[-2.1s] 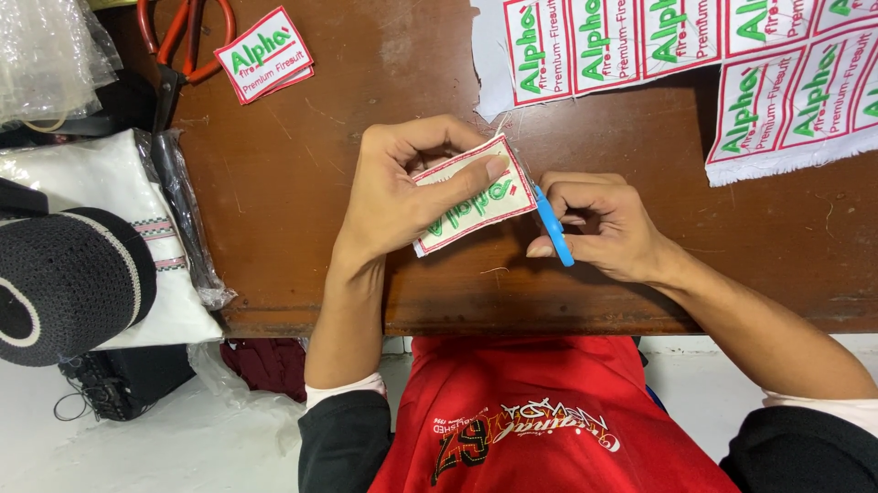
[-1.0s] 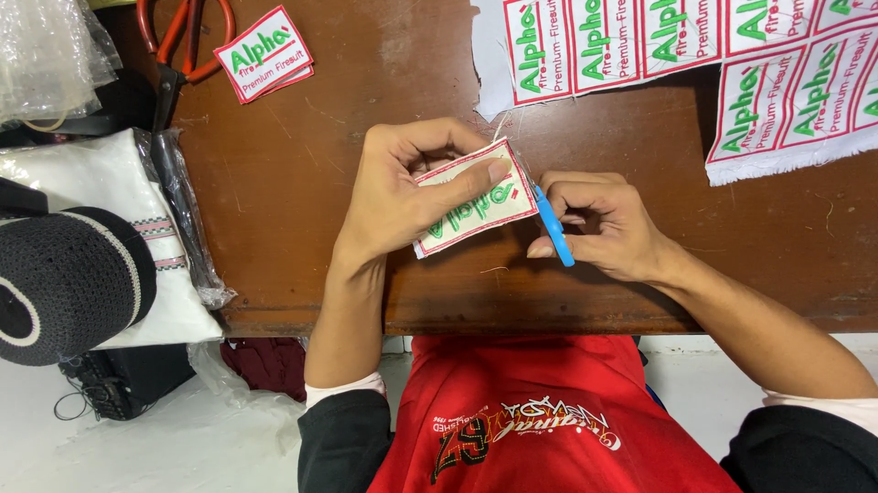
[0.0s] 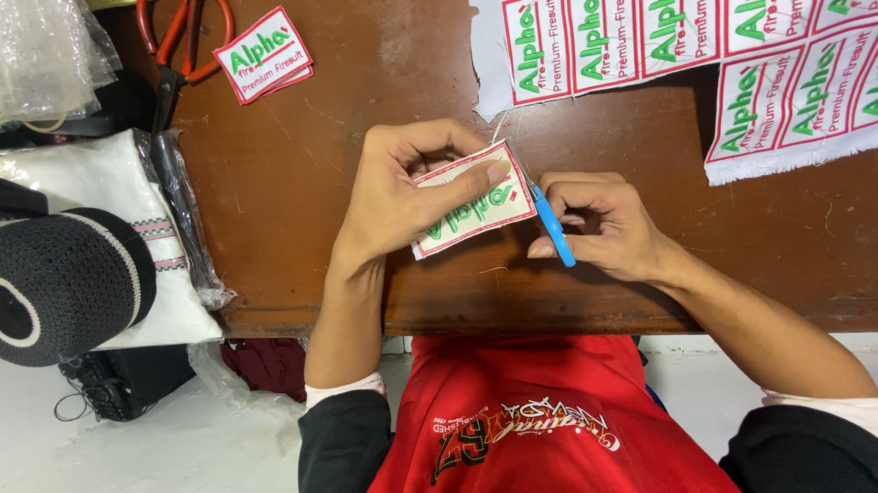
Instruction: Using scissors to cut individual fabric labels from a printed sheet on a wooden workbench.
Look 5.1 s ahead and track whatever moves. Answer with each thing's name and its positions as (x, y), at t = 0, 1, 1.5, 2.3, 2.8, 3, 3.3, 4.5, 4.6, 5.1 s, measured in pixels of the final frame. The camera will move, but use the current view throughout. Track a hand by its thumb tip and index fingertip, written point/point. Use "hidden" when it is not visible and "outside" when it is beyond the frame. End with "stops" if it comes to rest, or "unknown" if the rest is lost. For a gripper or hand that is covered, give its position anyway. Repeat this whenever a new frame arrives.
red-bordered Alpha fabric label: (473, 200) (468, 180) (470, 180) (461, 184) (457, 182) stops
small blue-handled scissors: (545, 212) (550, 198) (564, 187) (542, 206) (542, 206) (542, 207) (541, 206) (546, 204) (546, 203) (539, 208)
left hand: (506, 171)/(496, 173) (491, 166)/(486, 138) (493, 168)/(482, 142) (495, 166)/(485, 156) (491, 159)/(478, 151) stops
right hand: (525, 255)/(567, 243) (532, 245)/(565, 240) (537, 233)/(570, 231) (529, 258)/(562, 250) (527, 252)/(568, 248) (526, 249)/(571, 248) (525, 248)/(571, 247) (530, 251)/(565, 248) (530, 252)/(563, 248) (525, 256)/(564, 250)

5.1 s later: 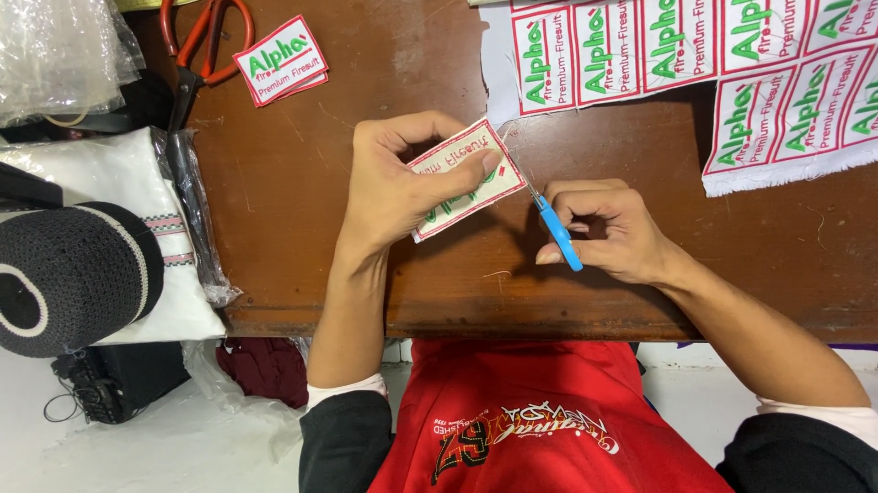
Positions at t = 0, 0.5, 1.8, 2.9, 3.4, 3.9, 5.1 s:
red-bordered Alpha fabric label: (465, 181) (467, 180) (470, 184) (469, 185) (469, 185) (464, 179) (463, 148)
small blue-handled scissors: (545, 210) (545, 209) (546, 209) (546, 210) (546, 209) (552, 204) (556, 183)
left hand: (498, 163)/(489, 150) (500, 163)/(490, 153) (503, 165)/(491, 155) (504, 168)/(492, 158) (502, 167)/(490, 156) (495, 156)/(484, 146) (494, 142)/(482, 124)
right hand: (531, 255)/(568, 251) (532, 252)/(571, 250) (530, 249)/(573, 250) (529, 252)/(572, 251) (530, 248)/(573, 250) (537, 248)/(569, 248) (541, 223)/(560, 201)

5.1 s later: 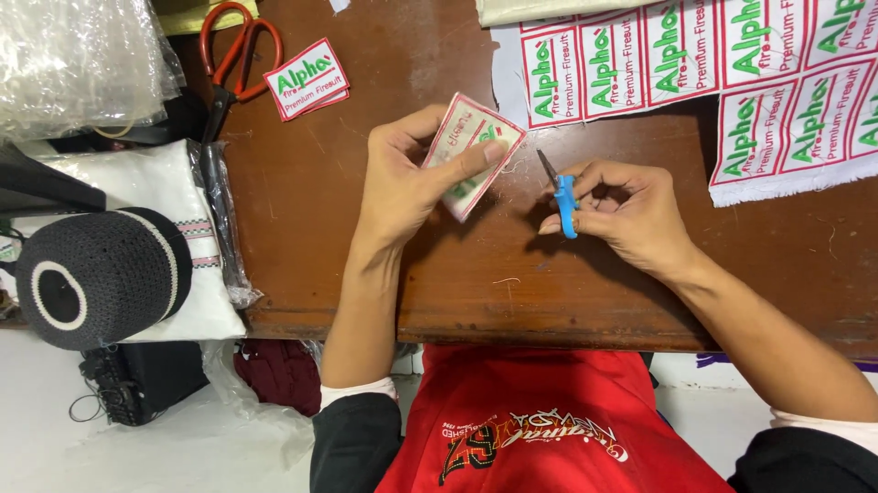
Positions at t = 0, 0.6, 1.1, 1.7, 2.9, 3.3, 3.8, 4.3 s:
red-bordered Alpha fabric label: (471, 155) (463, 117) stops
small blue-handled scissors: (561, 190) (557, 181) (556, 194) (553, 205) stops
left hand: (499, 150)/(488, 133) (503, 157)/(464, 80) (503, 152)/(487, 118) (511, 158)/(498, 132) (512, 157)/(498, 131) (514, 162)/(500, 137) (511, 160)/(497, 132) (511, 158)/(496, 129)
right hand: (546, 229)/(565, 208) (541, 227)/(554, 213) (543, 249)/(563, 235) (543, 256)/(574, 243) (540, 252)/(576, 244) (539, 266)/(562, 252) (540, 257)/(572, 248) (536, 251)/(578, 246)

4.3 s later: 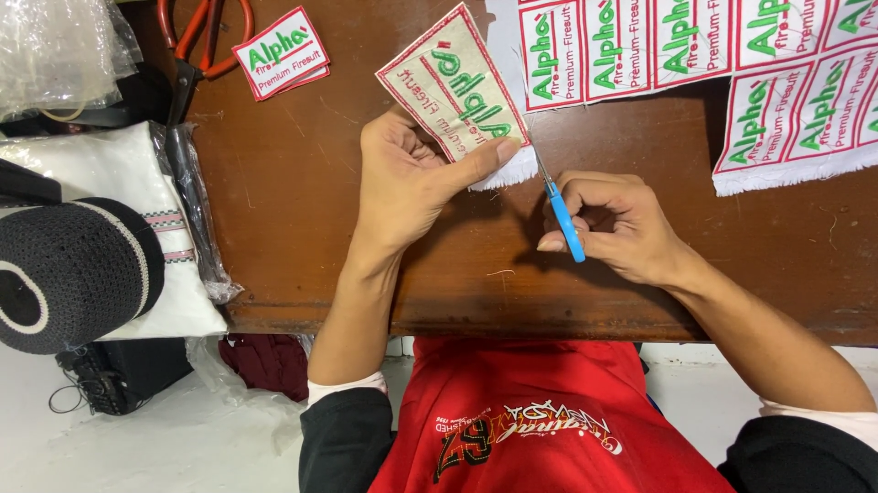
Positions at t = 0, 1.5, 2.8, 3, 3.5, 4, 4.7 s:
red-bordered Alpha fabric label: (458, 97) (460, 100) (474, 108) (478, 109) (474, 110) (478, 112) (493, 122)
left hand: (514, 148)/(497, 116) (514, 151)/(499, 119) (522, 156)/(503, 126) (525, 156)/(509, 128) (523, 157)/(504, 128) (526, 165)/(505, 132) (537, 175)/(518, 140)
right hand: (537, 247)/(581, 241) (538, 249)/(584, 241) (538, 264)/(546, 247) (530, 258)/(529, 245) (537, 260)/(567, 250) (539, 267)/(556, 253) (540, 269)/(550, 245)

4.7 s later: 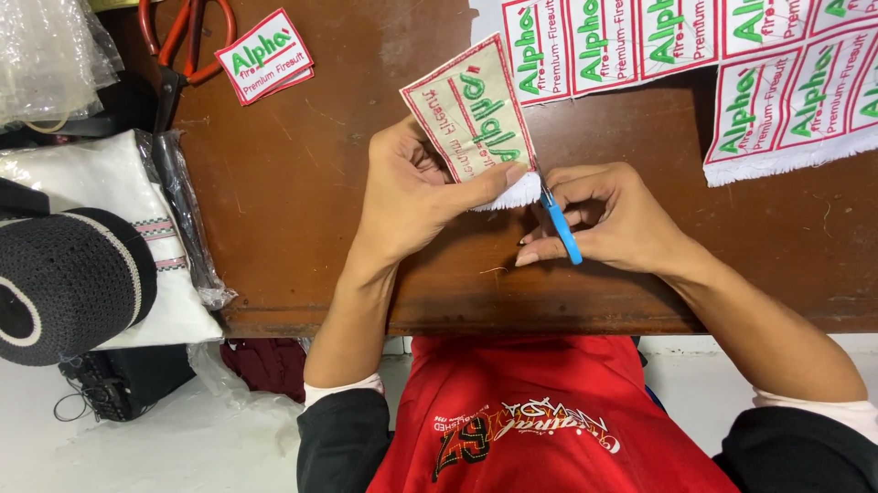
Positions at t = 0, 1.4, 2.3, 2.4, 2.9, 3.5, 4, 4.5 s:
left hand: (520, 173)/(501, 138) (522, 170)/(499, 140) (523, 169)/(498, 140) (523, 169)/(498, 139) (522, 169)/(499, 139) (523, 170)/(503, 144) (521, 165)/(510, 152) (522, 170)/(511, 156)
right hand: (529, 266)/(539, 242) (515, 263)/(542, 245) (511, 256)/(568, 248) stops

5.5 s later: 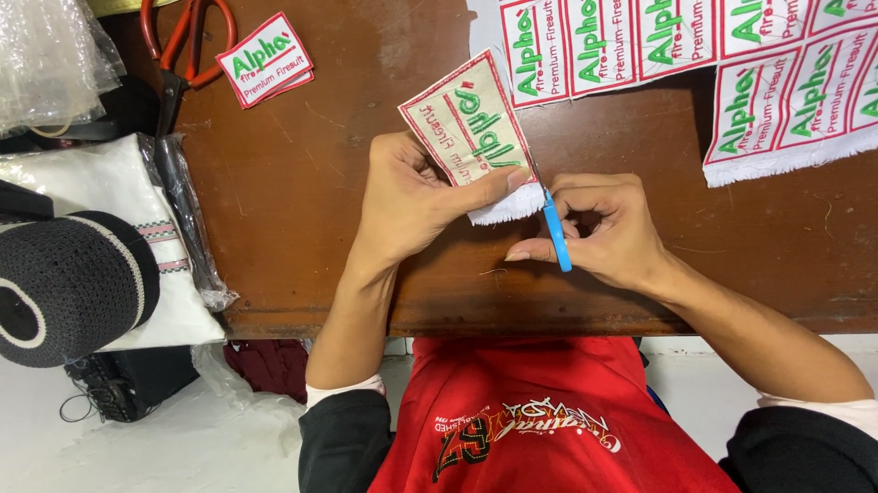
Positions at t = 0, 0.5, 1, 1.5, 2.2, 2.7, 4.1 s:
red-bordered Alpha fabric label: (473, 134) (472, 131) (478, 139) (476, 138) (478, 143) (475, 141) (484, 149)

